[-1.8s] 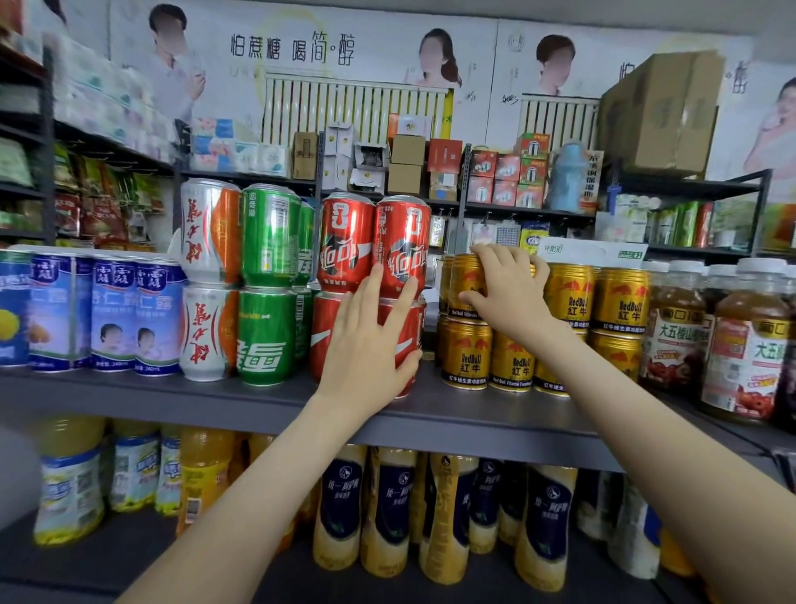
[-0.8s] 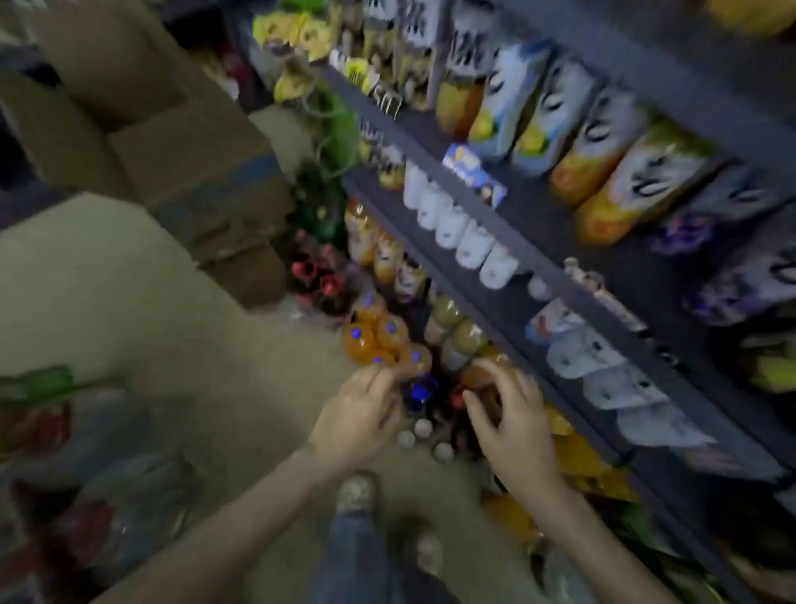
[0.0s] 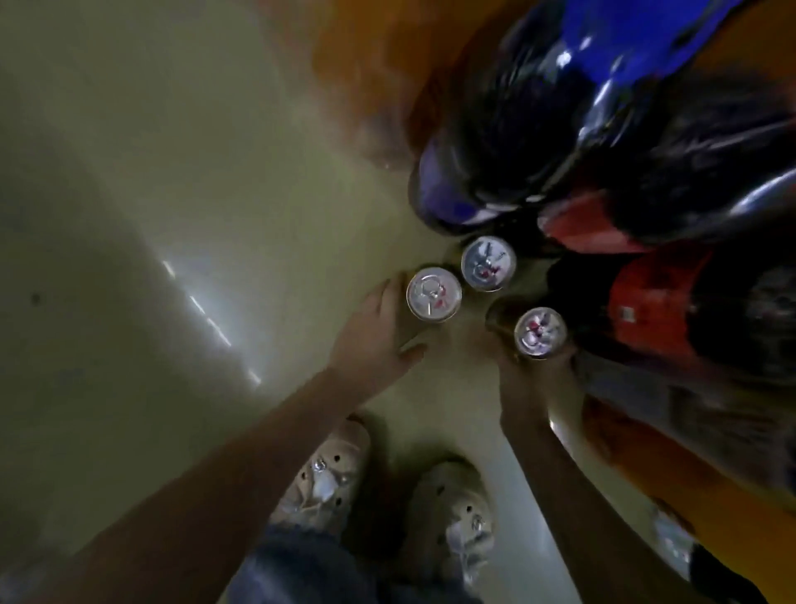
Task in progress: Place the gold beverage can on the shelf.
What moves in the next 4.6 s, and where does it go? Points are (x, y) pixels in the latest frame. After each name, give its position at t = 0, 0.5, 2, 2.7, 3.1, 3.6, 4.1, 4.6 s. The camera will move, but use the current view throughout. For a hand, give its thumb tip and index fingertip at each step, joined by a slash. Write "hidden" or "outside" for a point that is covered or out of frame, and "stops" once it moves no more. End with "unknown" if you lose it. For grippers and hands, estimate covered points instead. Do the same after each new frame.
gold Red Bull can: (430, 298) (404, 351) hidden hidden hidden hidden hidden hidden
gold Red Bull can: (532, 330) (589, 420) hidden hidden hidden hidden hidden hidden
left hand: (430, 346)/(396, 280) (436, 390)/(406, 333) unknown
right hand: (478, 335)/(514, 327) (540, 427)/(609, 383) unknown

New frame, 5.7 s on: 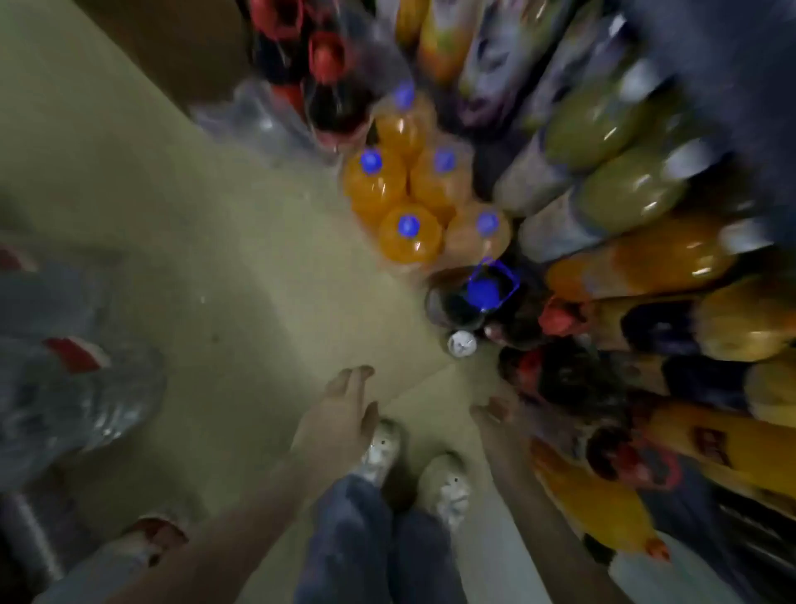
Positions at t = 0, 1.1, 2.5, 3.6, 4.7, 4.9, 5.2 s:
gold Red Bull can: hidden hidden hidden hidden (638, 557) (638, 557) (596, 517)

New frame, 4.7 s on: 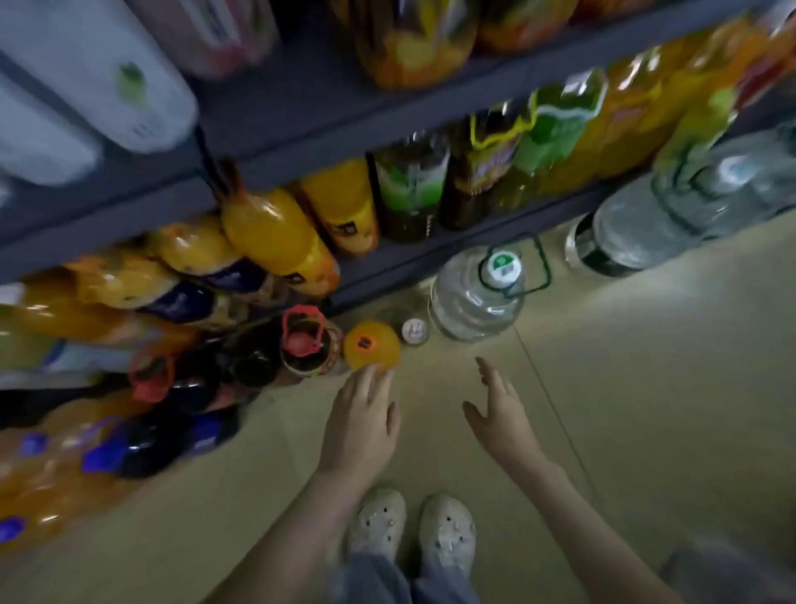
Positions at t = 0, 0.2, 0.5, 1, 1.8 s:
left hand: (395, 408)/(392, 376) (387, 372)/(379, 337) (389, 358)/(386, 334) outside/(481, 358) unknown
right hand: (469, 404)/(482, 357) (421, 373)/(435, 331) (404, 349)/(415, 323) (452, 572)/(533, 355) unknown

